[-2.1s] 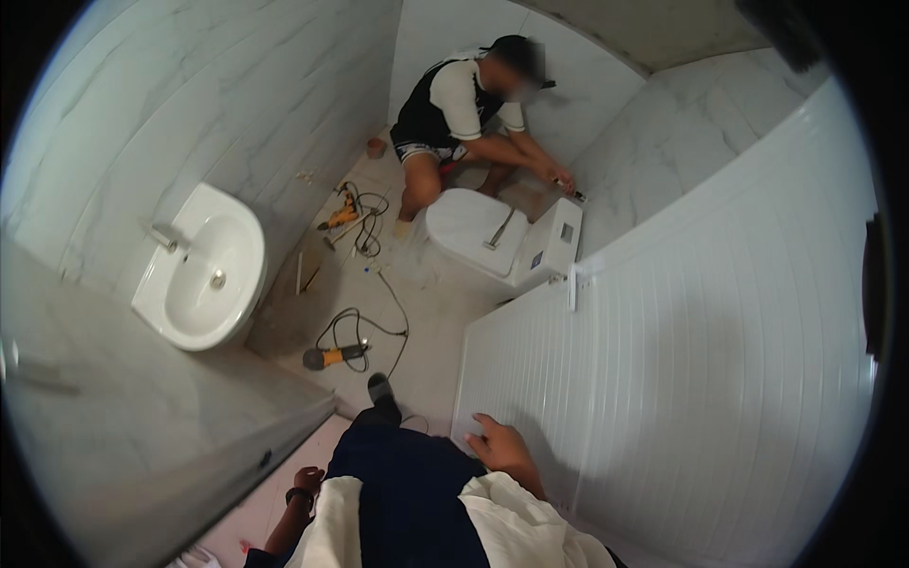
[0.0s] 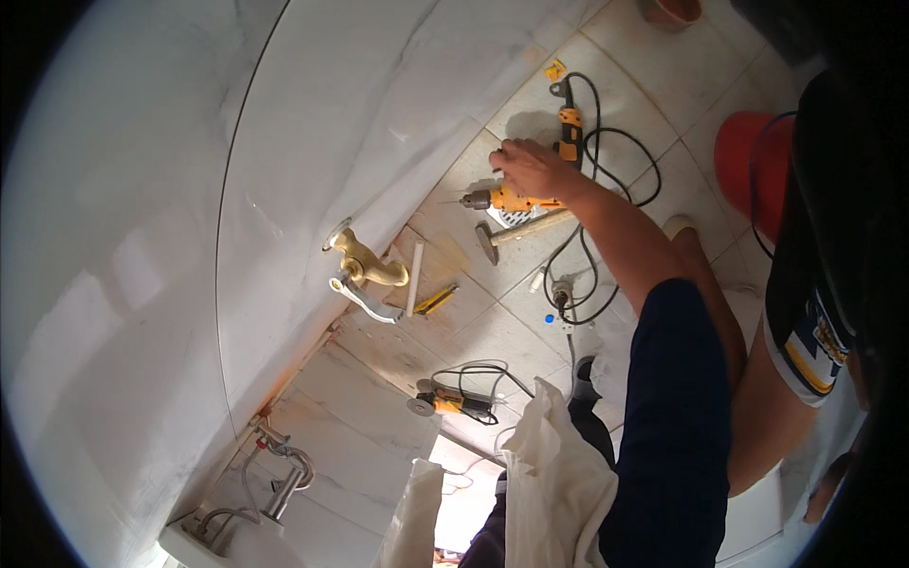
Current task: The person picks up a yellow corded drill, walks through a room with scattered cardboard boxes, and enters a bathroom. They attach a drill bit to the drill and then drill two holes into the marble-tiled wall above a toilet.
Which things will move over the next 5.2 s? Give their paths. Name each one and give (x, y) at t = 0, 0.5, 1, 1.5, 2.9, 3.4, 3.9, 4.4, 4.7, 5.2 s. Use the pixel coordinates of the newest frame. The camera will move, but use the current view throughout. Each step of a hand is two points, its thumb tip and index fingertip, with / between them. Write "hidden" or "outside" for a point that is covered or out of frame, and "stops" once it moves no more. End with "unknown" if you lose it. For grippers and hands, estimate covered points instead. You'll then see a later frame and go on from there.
yellow corded drill: (520, 196) (519, 198) (427, 478) outside outside outside outside outside outside outside
white power strip with extension cord: (564, 304) (564, 304) (564, 304) (564, 304) (564, 304) (564, 304) outside outside outside outside
thin twist drill bit: (449, 202) (453, 200) hidden hidden hidden hidden hidden outside outside outside
right hand: (510, 176)/(506, 162) (528, 212)/(514, 175) (424, 471)/(435, 431) outside outside outside outside outside outside outside

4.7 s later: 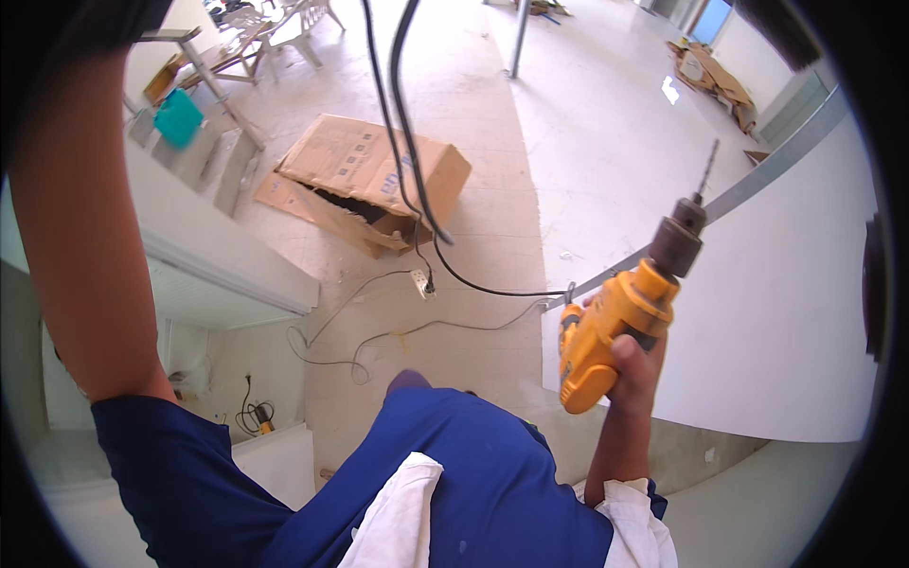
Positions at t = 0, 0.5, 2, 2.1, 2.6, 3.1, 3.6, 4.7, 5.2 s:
yellow corded drill: (619, 324) (652, 283) (709, 135) (714, 131) (736, 102) (716, 52) (688, 28) outside outside
white power strip with extension cord: (423, 284) (494, 305) (576, 138) (575, 125) (607, 99) (647, 67) (628, 22) (568, 43) (568, 43)
thin twist drill bit: (707, 168) (727, 195) (737, 130) (742, 128) (752, 95) (731, 45) (698, 21) outside outside
left hand: outside (734, 34)/(728, 30) (613, 0)/outside outside outside outside outside outside outside
right hand: (622, 340)/(620, 278) (654, 275)/(656, 260) (719, 131)/(711, 133) (724, 128)/(716, 130) (743, 99)/(736, 101) (724, 51)/(716, 52) (693, 27)/(687, 27) outside outside

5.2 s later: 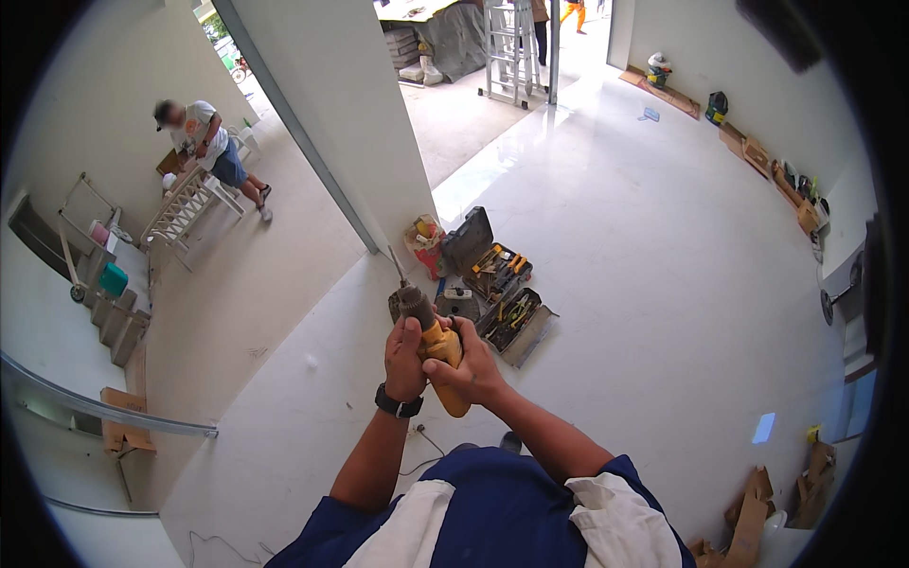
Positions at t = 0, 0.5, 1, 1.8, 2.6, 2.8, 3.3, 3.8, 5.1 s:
yellow corded drill: (442, 358) (465, 285) (470, 240) (492, 278) (476, 296) (472, 295) (473, 285) (472, 277) (476, 275)
thin twist drill bit: (396, 264) (438, 212) (451, 184) (451, 223) (413, 262) (408, 267) (420, 248) (425, 244) (431, 236)
black chuck key: hidden (486, 227) (472, 189) (471, 237) (438, 266) (428, 261) (438, 238) (452, 208) (449, 216)
left hand: (404, 319)/(431, 310) (442, 241)/(458, 244) (462, 206)/(463, 211) (476, 241)/(471, 249) (427, 276)/(449, 276) (421, 280)/(443, 276) (427, 269)/(450, 264) (437, 258)/(448, 256) (441, 254)/(454, 253)
right hand: (428, 361)/(448, 325) (494, 222)/(494, 235) (477, 180)/(481, 200) (468, 223)/(476, 246) (432, 254)/(446, 269) (424, 260)/(435, 263) (459, 243)/(435, 241) (456, 194)/(455, 203) (470, 232)/(447, 227)

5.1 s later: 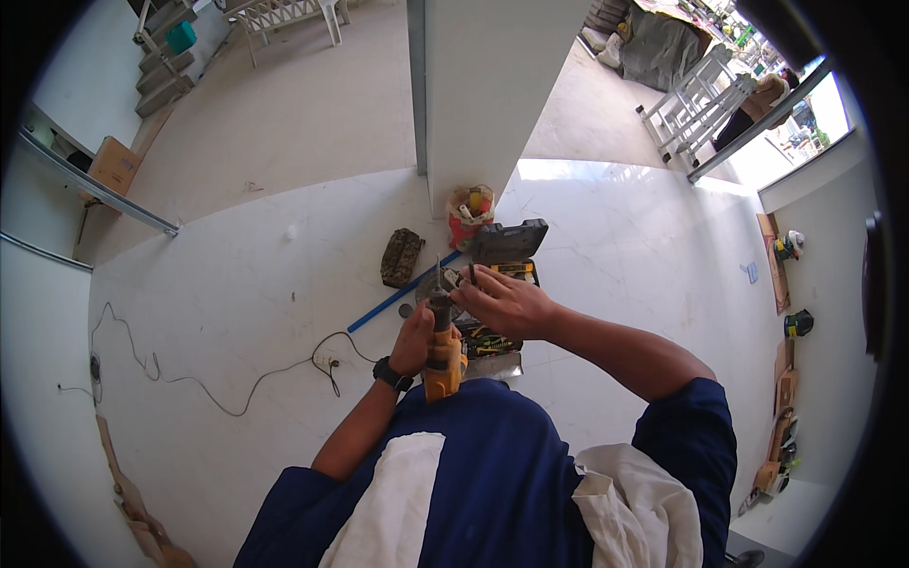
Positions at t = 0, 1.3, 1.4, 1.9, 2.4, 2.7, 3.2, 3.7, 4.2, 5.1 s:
yellow corded drill: (443, 358) (421, 368) (409, 369) (342, 447) outside hidden hidden hidden outside outside
thin twist drill bit: (438, 273) (492, 266) (501, 324) hidden hidden hidden hidden hidden hidden hidden
left hand: (427, 309)/(448, 307) (432, 337)/(422, 321) (412, 347)/(402, 334) (296, 441)/(284, 428) outside unknown
right hand: (476, 313)/(454, 292) (477, 278)/(491, 282) (503, 326)/(515, 331) (523, 312)/(541, 312) (534, 399)/(548, 390) (368, 478)/(353, 420) (291, 545)/(288, 535) outside (237, 542)/(239, 531) outside

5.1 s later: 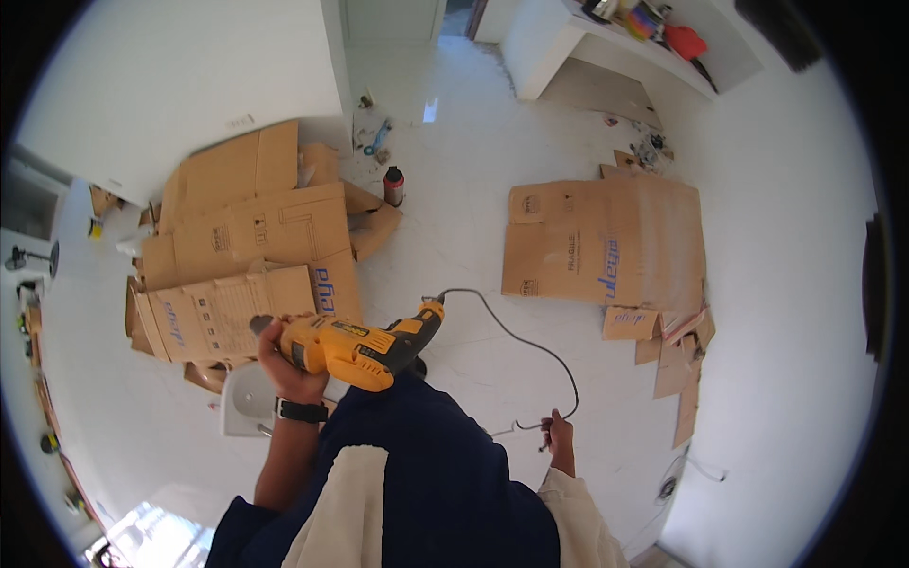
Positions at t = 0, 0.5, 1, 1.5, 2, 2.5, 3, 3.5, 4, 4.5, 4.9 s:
yellow corded drill: (345, 349) (401, 116) (424, 24) outside outside outside outside outside outside outside outside
white power strip with extension cord: hidden hidden hidden hidden (496, 189) (496, 134) (474, 135) (455, 137) (445, 162) (445, 162) hidden
black chuck key: hidden hidden (565, 106) (509, 49) hidden hidden hidden hidden hidden hidden (354, 3)
left hand: (278, 325)/(288, 323) (351, 105)/(359, 105) (385, 18)/(391, 18) outside outside outside outside outside outside outside outside
right hand: (555, 408)/(541, 422) (587, 236)/(577, 252) (565, 96)/(558, 108) (500, 44)/(500, 54) (440, 9)/(435, 19) outside outside (388, 3)/(391, 13) (407, 49)/(404, 56) (382, 30)/(383, 30) (333, 15)/(341, 16)

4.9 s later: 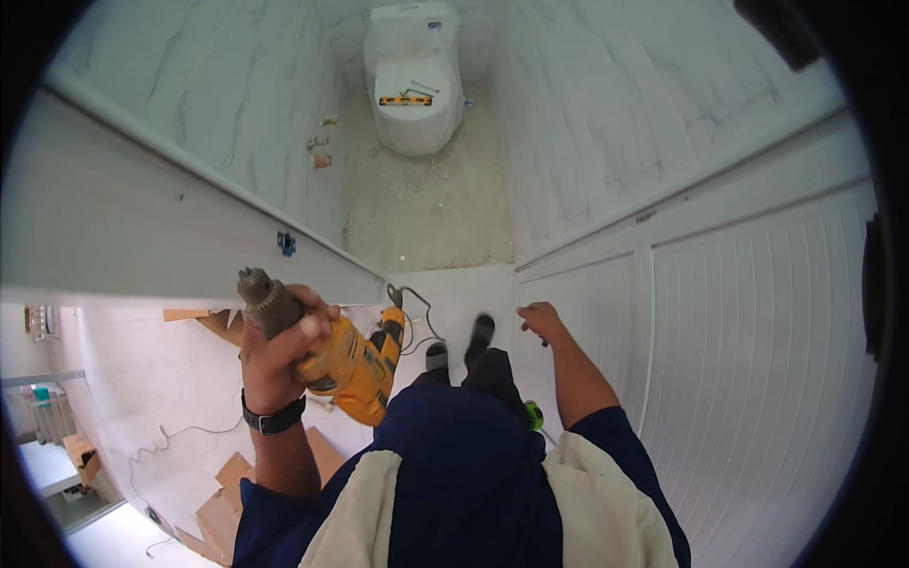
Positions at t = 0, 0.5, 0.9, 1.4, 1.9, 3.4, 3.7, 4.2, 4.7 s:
yellow corded drill: (341, 364) (359, 147) (347, 139) (343, 150) (333, 183) (331, 385) (327, 383) stops
black chuck key: (543, 341) (522, 243) (493, 180) (456, 120) (443, 54) hidden (373, 227) stops
spear-tipped tile drill bit: (418, 92) (418, 92) (418, 92) (418, 92) (418, 92) hidden (322, 262) (295, 377) (295, 374)
left hand: (303, 330)/(307, 295) (322, 116)/(311, 124) (321, 105)/(316, 121) (305, 121)/(298, 137) (310, 190)/(297, 195) (340, 383)/(330, 380) (331, 382)/(320, 378) (323, 382)/(310, 381) (324, 378)/(310, 378)
right hand: (517, 308)/(522, 317) (500, 212)/(501, 223) (482, 152)/(479, 159) (462, 116)/(456, 111) (443, 48)/(444, 45) (408, 159)/(414, 156) (320, 250)/(321, 246) (292, 382)/(290, 379) (291, 381)/(288, 378)

